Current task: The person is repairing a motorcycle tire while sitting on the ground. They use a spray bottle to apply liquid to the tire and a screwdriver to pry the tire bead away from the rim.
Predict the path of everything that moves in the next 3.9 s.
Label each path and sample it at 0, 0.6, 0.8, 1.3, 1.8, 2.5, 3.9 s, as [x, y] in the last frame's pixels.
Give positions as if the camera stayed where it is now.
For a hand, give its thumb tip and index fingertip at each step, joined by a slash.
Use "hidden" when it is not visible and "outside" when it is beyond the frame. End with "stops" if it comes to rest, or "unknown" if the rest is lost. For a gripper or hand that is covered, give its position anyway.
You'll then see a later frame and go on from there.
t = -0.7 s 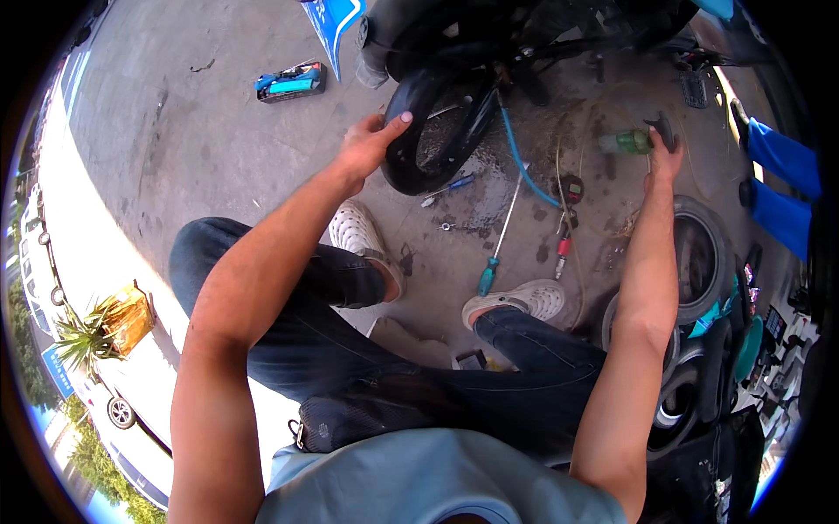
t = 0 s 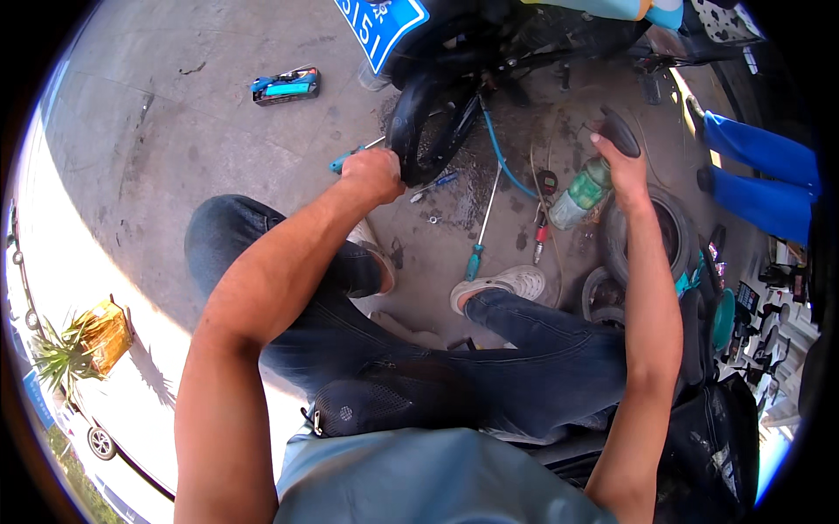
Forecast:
green spray bottle with black trigger head: [590, 181] [470, 175] [451, 175] [441, 171] [450, 174] [533, 227] hidden
left hand: [411, 187]/[387, 165] [422, 260]/[423, 226] [419, 264]/[420, 231] [425, 261]/[418, 235] [417, 235]/[415, 203] [411, 185]/[410, 143] unknown
right hand: [599, 138]/[602, 128] [442, 170]/[460, 162] [427, 176]/[446, 169] [416, 170]/[436, 165] [428, 173]/[447, 164] [534, 232]/[556, 221] [73, 414]/[236, 4]

